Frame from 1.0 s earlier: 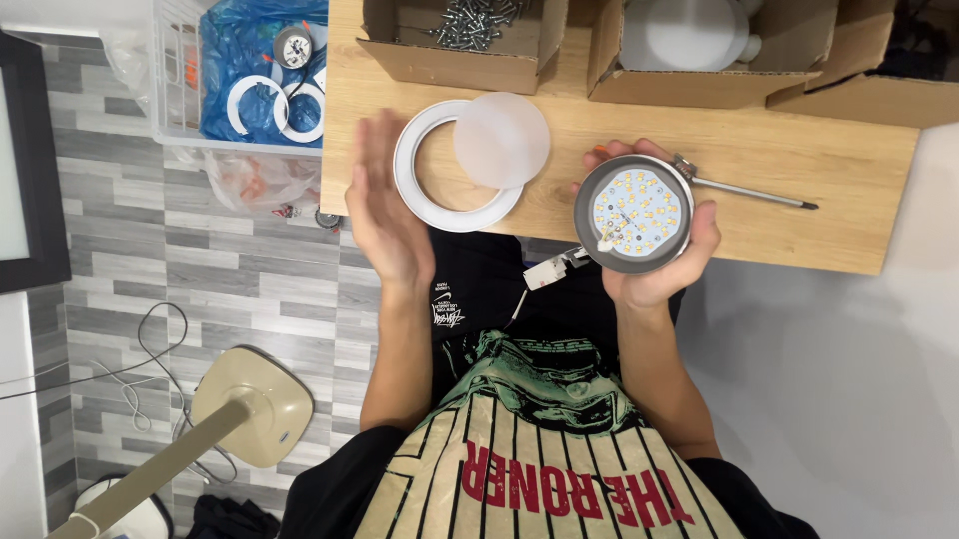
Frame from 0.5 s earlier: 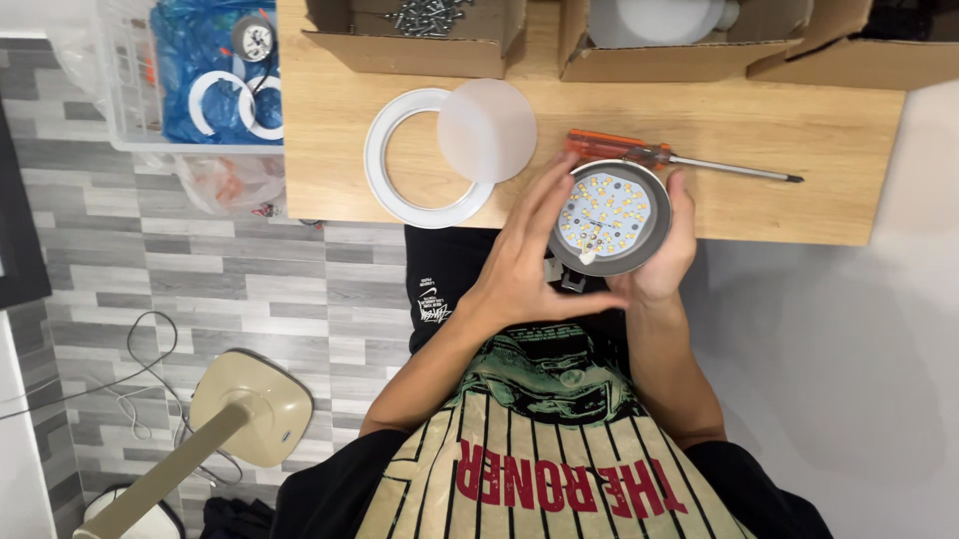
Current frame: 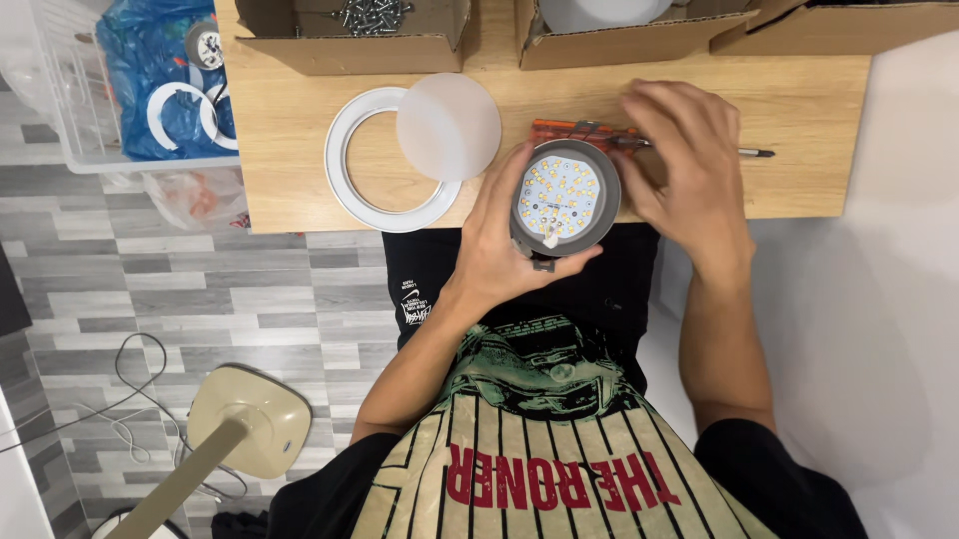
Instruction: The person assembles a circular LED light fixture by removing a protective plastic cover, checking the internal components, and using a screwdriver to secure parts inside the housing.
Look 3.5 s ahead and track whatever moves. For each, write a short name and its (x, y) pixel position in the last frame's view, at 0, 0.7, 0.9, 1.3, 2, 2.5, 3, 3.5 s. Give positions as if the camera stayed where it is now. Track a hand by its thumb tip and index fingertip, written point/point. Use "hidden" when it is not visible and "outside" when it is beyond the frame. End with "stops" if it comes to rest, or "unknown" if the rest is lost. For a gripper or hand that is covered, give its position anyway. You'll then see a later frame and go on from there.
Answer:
orange-handled screwdriver: (644, 142) (864, 199) (841, 224) (769, 202) (742, 214) (720, 235) (727, 232) (733, 221)
right hand: (616, 153)/(627, 108) (911, 198)/(882, 200) (916, 247)/(873, 223) (797, 206)/(814, 197) (800, 245)/(846, 177) (767, 276)/(829, 169) (755, 270)/(832, 157) (744, 238)/(784, 174)

